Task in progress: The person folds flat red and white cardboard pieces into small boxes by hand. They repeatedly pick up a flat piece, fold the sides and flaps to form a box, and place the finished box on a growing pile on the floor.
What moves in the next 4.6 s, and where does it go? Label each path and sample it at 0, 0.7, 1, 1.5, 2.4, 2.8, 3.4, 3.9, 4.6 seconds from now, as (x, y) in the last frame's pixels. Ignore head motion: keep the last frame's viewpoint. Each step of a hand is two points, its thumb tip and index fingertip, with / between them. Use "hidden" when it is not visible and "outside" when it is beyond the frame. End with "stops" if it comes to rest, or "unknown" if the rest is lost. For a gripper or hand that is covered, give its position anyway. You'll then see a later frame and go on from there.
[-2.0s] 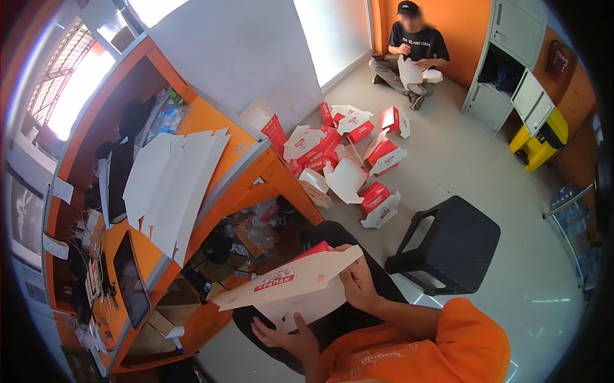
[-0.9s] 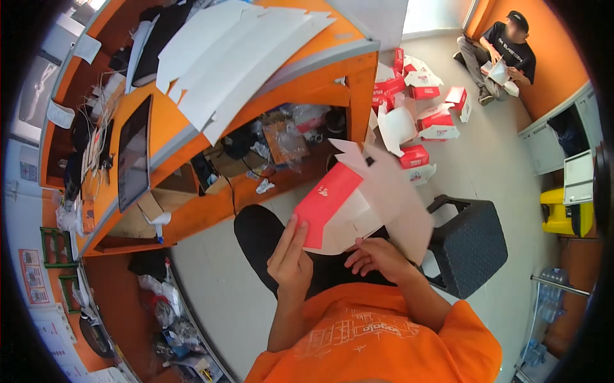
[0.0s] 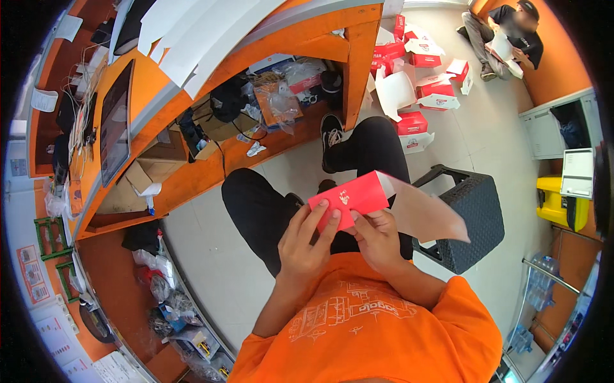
red and white cardboard box: (374, 203) (372, 203) (378, 203) (390, 216) (410, 57) stops
red and white cardboard box: (209, 34) (209, 34) (209, 34) (209, 34) (209, 34) outside (172, 23) outside outside
left hand: (330, 226)/(340, 209) (337, 229)/(341, 206) (331, 224)/(333, 200) (342, 233)/(343, 207) (227, 69)/(215, 48) (205, 71)/(203, 60) (97, 169)/(90, 142) (187, 69)/(184, 67) (186, 18)/(173, 30)
right hand: (352, 217)/(344, 203) (377, 209)/(378, 173) (368, 214)/(361, 205) (364, 228)/(365, 226) (387, 133)/(395, 123) (373, 148)/(383, 134) (370, 151)/(379, 138) (376, 149)/(385, 136) (360, 152)/(368, 136)

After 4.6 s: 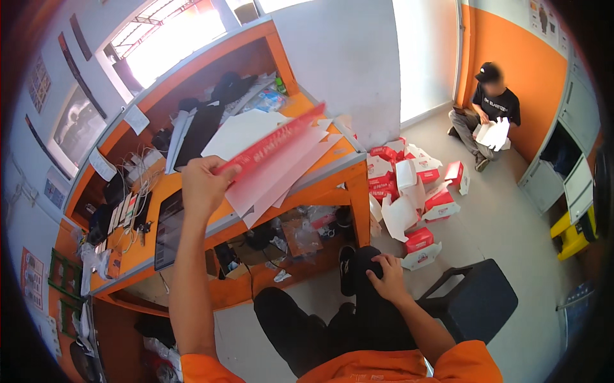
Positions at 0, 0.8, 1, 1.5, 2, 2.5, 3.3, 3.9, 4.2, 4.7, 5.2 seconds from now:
red and white cardboard box: (269, 142) (310, 290) (323, 311) (313, 310) (318, 305) (333, 303) (277, 333) (287, 311) (294, 328) (296, 332) (304, 326)
left hand: (237, 170)/(228, 176) (318, 370)/(315, 366) (328, 378)/(321, 373) (321, 363)/(305, 354) (355, 324)/(328, 308) (353, 312)/(348, 302) (317, 339)/(321, 328) (349, 331)/(341, 317) (344, 328)/(333, 312) (340, 330)/(325, 310) (325, 335)/(319, 305)
right hand: (369, 274)/(375, 260) (408, 284)/(394, 277) (374, 326)/(381, 295) (366, 331)/(359, 311) (368, 341)/(362, 324) (382, 345)/(394, 321) (350, 344)/(339, 340) (334, 344)/(326, 336) (335, 341)/(328, 335) (326, 346)/(324, 331) (333, 336)/(332, 319)

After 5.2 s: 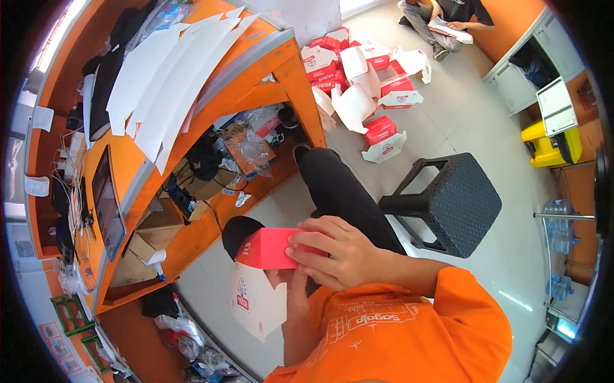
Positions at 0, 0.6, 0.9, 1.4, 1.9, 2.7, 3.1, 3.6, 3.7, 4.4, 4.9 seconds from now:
red and white cardboard box: (269, 270) (304, 211) (319, 211) (332, 223) (346, 224) (361, 210) (355, 214) (362, 222) (360, 225) (365, 73) hidden
red and white cardboard box: hidden hidden hidden hidden hidden hidden hidden hidden hidden (176, 79) (183, 67)
left hand: (295, 275)/(279, 237) (279, 256)/(248, 251) (271, 262)/(270, 240) (302, 265)/(305, 241) (316, 262)/(312, 243) (338, 235)/(319, 207) (339, 242)/(314, 216) (334, 247)/(308, 224) (333, 248)/(307, 226) (201, 130)/(180, 113) (160, 112)/(160, 116)
right hand: (307, 271)/(298, 252) (360, 212)/(356, 197) (340, 246)/(343, 233) (324, 228)/(316, 222) (335, 246)/(327, 234) (363, 227)/(359, 207) (364, 220)/(354, 208) (349, 245)/(351, 244) (346, 248)/(349, 246) (371, 123)/(375, 111) (379, 218)/(380, 211)

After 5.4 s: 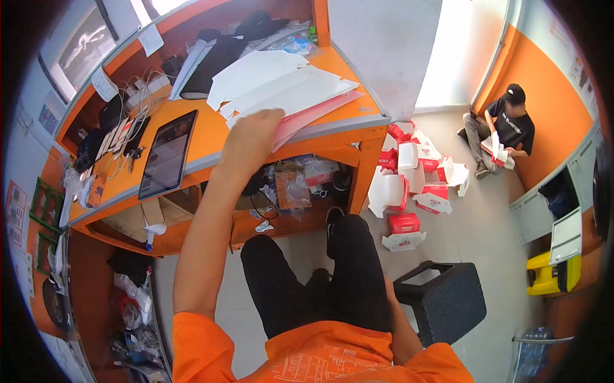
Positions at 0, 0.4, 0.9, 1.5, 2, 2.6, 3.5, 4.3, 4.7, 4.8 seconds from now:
red and white cardboard box: (283, 94) (262, 72) (307, 283) (304, 277) (306, 274) (305, 264) (259, 297) (263, 297) (262, 301) (264, 288)
left hand: (271, 126)/(278, 112) (228, 108)/(238, 86) (303, 349)/(302, 337) (298, 337)/(287, 316) (320, 300)/(300, 282) (325, 275)/(325, 267) (302, 307)/(301, 291) (338, 295)/(330, 276) (332, 296)/(324, 275) (330, 296)/(323, 275)
right hand: (374, 277)/(373, 273) (380, 280)/(379, 276) (376, 297)/(376, 276) (337, 320)/(343, 294) (338, 322)/(341, 297) (364, 328)/(379, 306) (335, 313)/(324, 302) (319, 309)/(305, 302) (305, 319)/(300, 303) (308, 311)/(302, 296)

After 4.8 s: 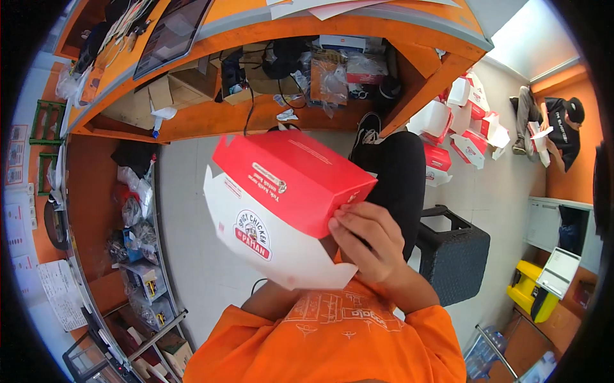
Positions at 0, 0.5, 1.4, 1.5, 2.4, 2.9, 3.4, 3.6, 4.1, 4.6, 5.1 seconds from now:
red and white cardboard box: (286, 203) (336, 199) (418, 191) (413, 195) (412, 210) (413, 216) (411, 224) (409, 226) (411, 223) (429, 230) (431, 237)
left hand: (361, 225)/(359, 195) (346, 234)/(331, 196) (322, 203)/(340, 191) (328, 207)/(348, 194) (368, 221)/(380, 190) (360, 219)/(373, 193) (350, 214)/(366, 194) (345, 219)/(367, 204) (345, 221)/(371, 205) (364, 241)/(395, 223) (373, 247)/(375, 220)
right hand: (333, 240)/(334, 223) (384, 208)/(391, 195) (395, 192)/(394, 170) (394, 187)/(390, 170) (403, 222)/(435, 199) (407, 228)/(407, 216) (404, 224)/(409, 215) (403, 227)/(409, 217) (386, 226)/(401, 213) (399, 241)/(411, 232) (380, 242)/(384, 227)

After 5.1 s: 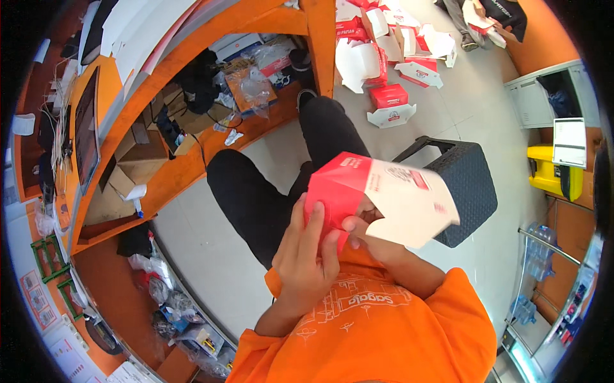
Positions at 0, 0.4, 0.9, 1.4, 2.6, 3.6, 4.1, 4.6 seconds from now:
red and white cardboard box: (374, 196) (444, 89) (355, 28) (355, 28) hidden hidden hidden hidden
red and white cardboard box: (144, 27) (144, 27) outside outside (299, 185) (314, 174) (269, 173) (233, 212)
left hand: (333, 230)/(318, 204) (278, 179)/(265, 151) (172, 57)/(172, 37) (114, 26)/(111, 20) (276, 243)/(251, 230) (348, 200)/(324, 175) (308, 189)/(306, 177) (252, 223)/(263, 204)
right hand: (340, 220)/(340, 203) (418, 145)/(422, 119) (360, 148)/(366, 137) (376, 182)/(379, 180) (358, 210)/(373, 163) (358, 266)/(351, 242) (373, 220)/(391, 186) (333, 236)/(309, 224)

